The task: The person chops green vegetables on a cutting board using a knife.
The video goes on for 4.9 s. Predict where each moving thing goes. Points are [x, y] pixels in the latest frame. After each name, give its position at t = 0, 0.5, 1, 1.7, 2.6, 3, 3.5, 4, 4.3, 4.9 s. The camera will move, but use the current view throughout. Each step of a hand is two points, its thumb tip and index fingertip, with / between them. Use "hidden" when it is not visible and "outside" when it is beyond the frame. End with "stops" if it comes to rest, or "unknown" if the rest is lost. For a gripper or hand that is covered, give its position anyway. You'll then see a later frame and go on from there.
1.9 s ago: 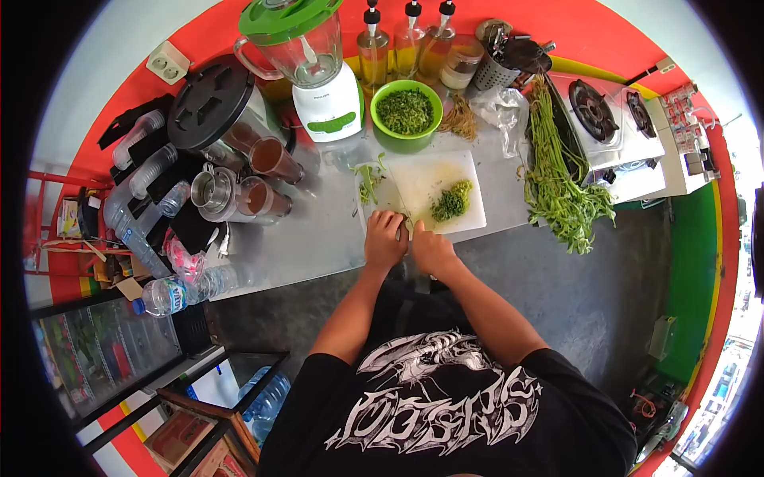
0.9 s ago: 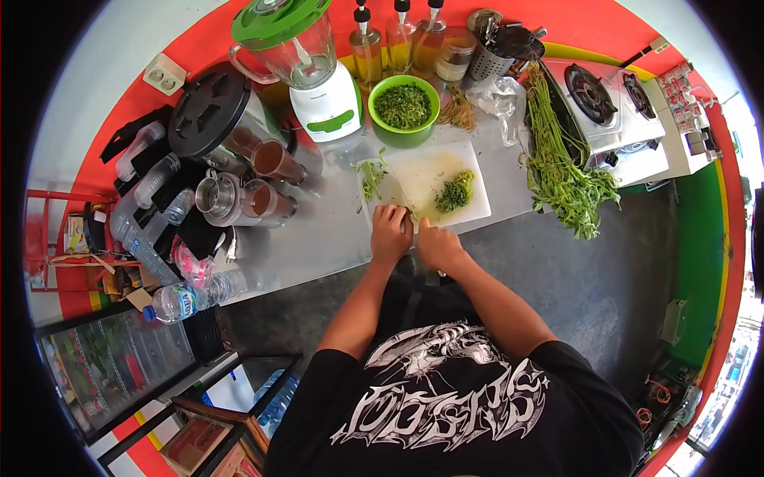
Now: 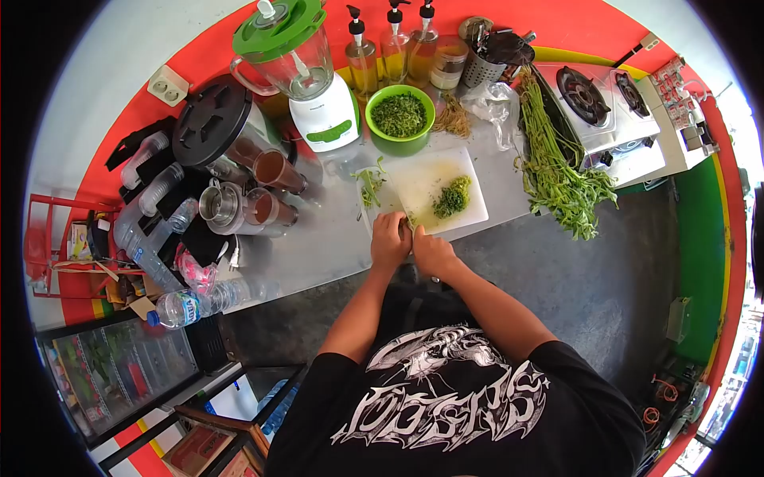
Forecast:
kitchen knife: [411, 222] [412, 213] [426, 207] [423, 217] [420, 220] [419, 220] [418, 218] [417, 217] [415, 214] [407, 217]
right hand: [421, 252]/[425, 241] [429, 246]/[433, 239] [438, 241]/[443, 231] [439, 252]/[442, 242] [435, 257]/[437, 243] [431, 256]/[434, 241] [429, 249]/[433, 238] [430, 248]/[434, 238] [426, 248]/[432, 236] [421, 249]/[425, 239]

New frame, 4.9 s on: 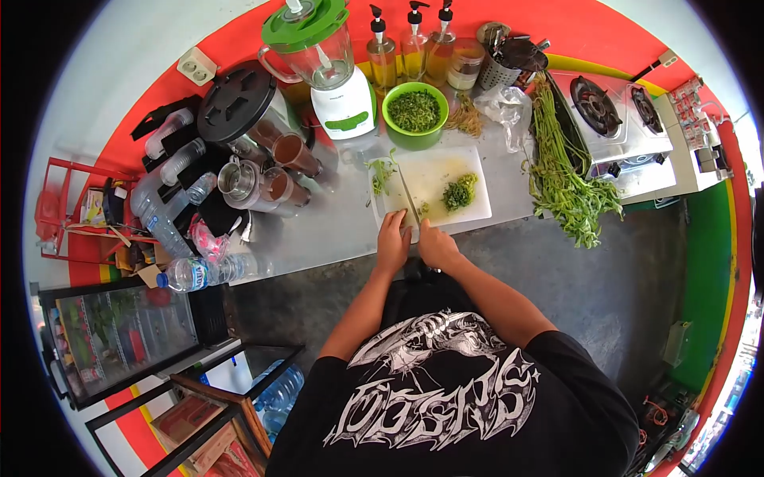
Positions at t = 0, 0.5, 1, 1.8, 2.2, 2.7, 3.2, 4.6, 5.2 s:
kitchen knife: [413, 207] [449, 196] [463, 180] [447, 203] [446, 197] [442, 202] [439, 203] [433, 207] [432, 206]
leafy green sprig: [381, 174] [381, 174] [381, 174] [380, 194] [430, 201] [431, 202] [428, 200] [430, 206] [430, 206]
left hand: [409, 227]/[406, 210] [383, 209]/[382, 194] [375, 193]/[373, 188] [376, 205]/[374, 204] [428, 207]/[426, 203] stops
right hand: [424, 239]/[429, 229] [455, 225]/[461, 216] [469, 219]/[475, 205] [463, 235]/[465, 224] [457, 233]/[464, 225] [451, 234]/[458, 225] [451, 233]/[455, 222] [443, 236]/[447, 225] [443, 240]/[448, 227]

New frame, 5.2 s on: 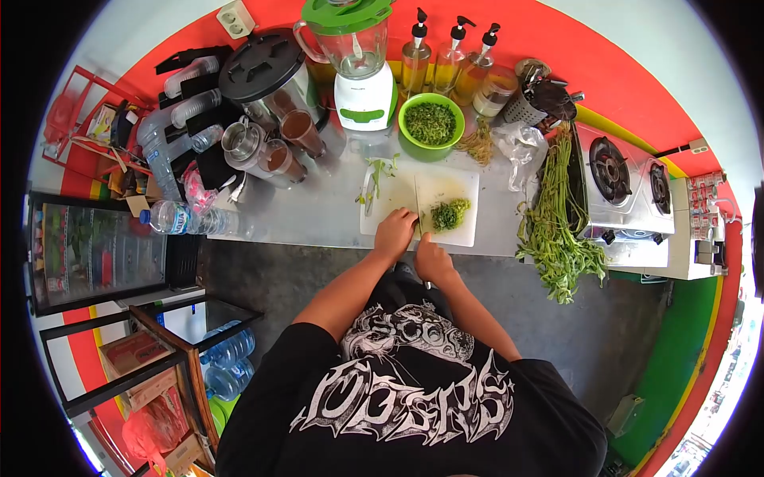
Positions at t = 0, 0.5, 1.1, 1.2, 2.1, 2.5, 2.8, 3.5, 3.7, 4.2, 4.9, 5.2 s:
right hand: [419, 255]/[428, 244] [420, 248]/[427, 238] [432, 252]/[442, 243] [436, 251]/[445, 240] [449, 251]/[450, 237] [443, 253]/[443, 240] [448, 252]/[446, 240] [440, 253]/[440, 239] [437, 252]/[438, 239] [439, 248]/[439, 238] [432, 252]/[434, 239] [429, 261]/[433, 248]

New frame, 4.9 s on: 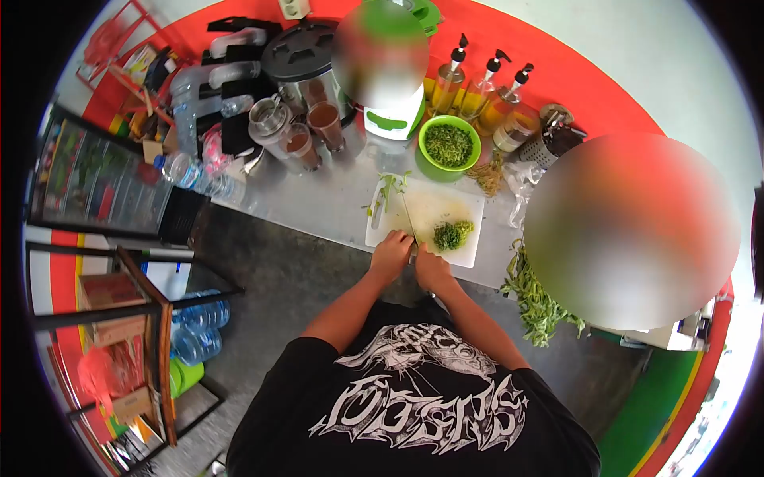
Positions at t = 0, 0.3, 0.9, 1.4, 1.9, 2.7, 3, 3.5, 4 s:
right hand: [422, 266]/[426, 255] [416, 274]/[423, 263] [408, 271]/[419, 263] [403, 274]/[414, 267] [400, 263]/[413, 258] [398, 258]/[412, 254] stops

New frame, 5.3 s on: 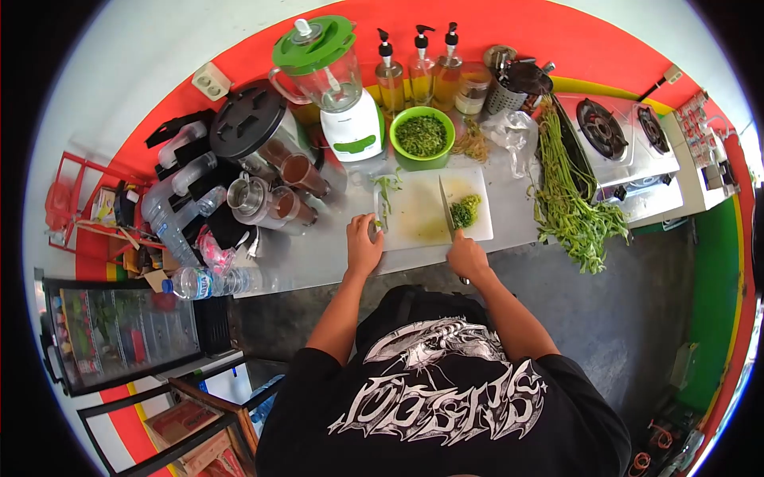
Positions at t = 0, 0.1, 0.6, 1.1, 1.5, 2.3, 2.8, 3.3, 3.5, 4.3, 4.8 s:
kitchen knife: [449, 216] [442, 216] [446, 216] [433, 228] [432, 224] [425, 225] [426, 228] [423, 227] [424, 231] [422, 225] [421, 232]
thin green sprig: [380, 222] [379, 223] [383, 209] [384, 211] [423, 230] stops
left hand: [379, 232]/[374, 216] [379, 230]/[375, 215] [381, 218]/[379, 216] [385, 222]/[381, 217] [421, 237]/[421, 231] [419, 234]/[420, 230] [419, 237]/[418, 232] stops
right hand: [455, 249]/[460, 240] [455, 247]/[458, 240] [453, 250]/[459, 239] [449, 258]/[453, 244] [441, 252]/[446, 242] [436, 258]/[441, 248] [435, 264]/[441, 252] [431, 259]/[436, 248] [432, 263]/[437, 254] [431, 258]/[436, 246] [430, 262]/[434, 254]

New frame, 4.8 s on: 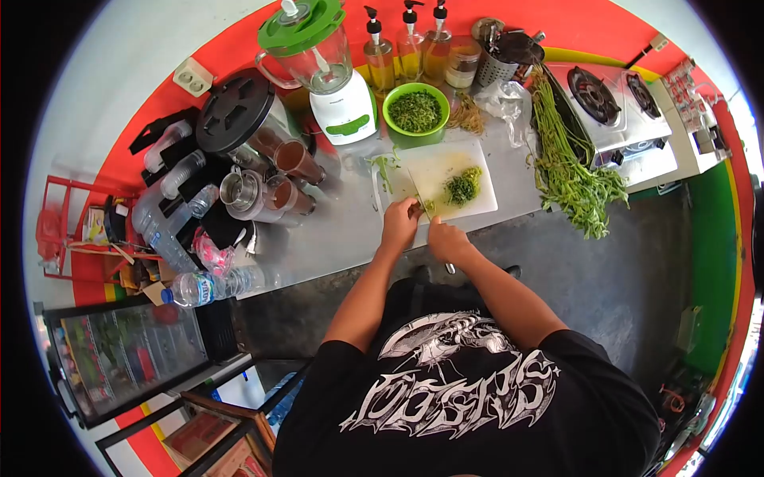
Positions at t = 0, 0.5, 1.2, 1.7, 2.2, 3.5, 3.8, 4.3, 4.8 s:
kitchen knife: [425, 209] [420, 204] [410, 206] [446, 193] [454, 188] [447, 207] [448, 196] [439, 208] [435, 203]
green stalk with leaves: [383, 167] [383, 167] [383, 167] [385, 163] [382, 168] [409, 167] [429, 205] stops
left hand: [420, 213]/[417, 206] [418, 213]/[413, 205] [397, 216]/[396, 206] [382, 170]/[375, 159] [375, 174]/[374, 173] [410, 182]/[407, 175] [425, 215]/[424, 212] [425, 213]/[428, 209] [423, 222]/[429, 216]
right hand: [437, 239]/[440, 230] [432, 234]/[436, 226] [428, 235]/[432, 226] [458, 227]/[463, 217] [467, 222]/[471, 206] [459, 233]/[465, 228] [456, 225]/[464, 222] [450, 239]/[454, 230] [450, 236]/[452, 221]

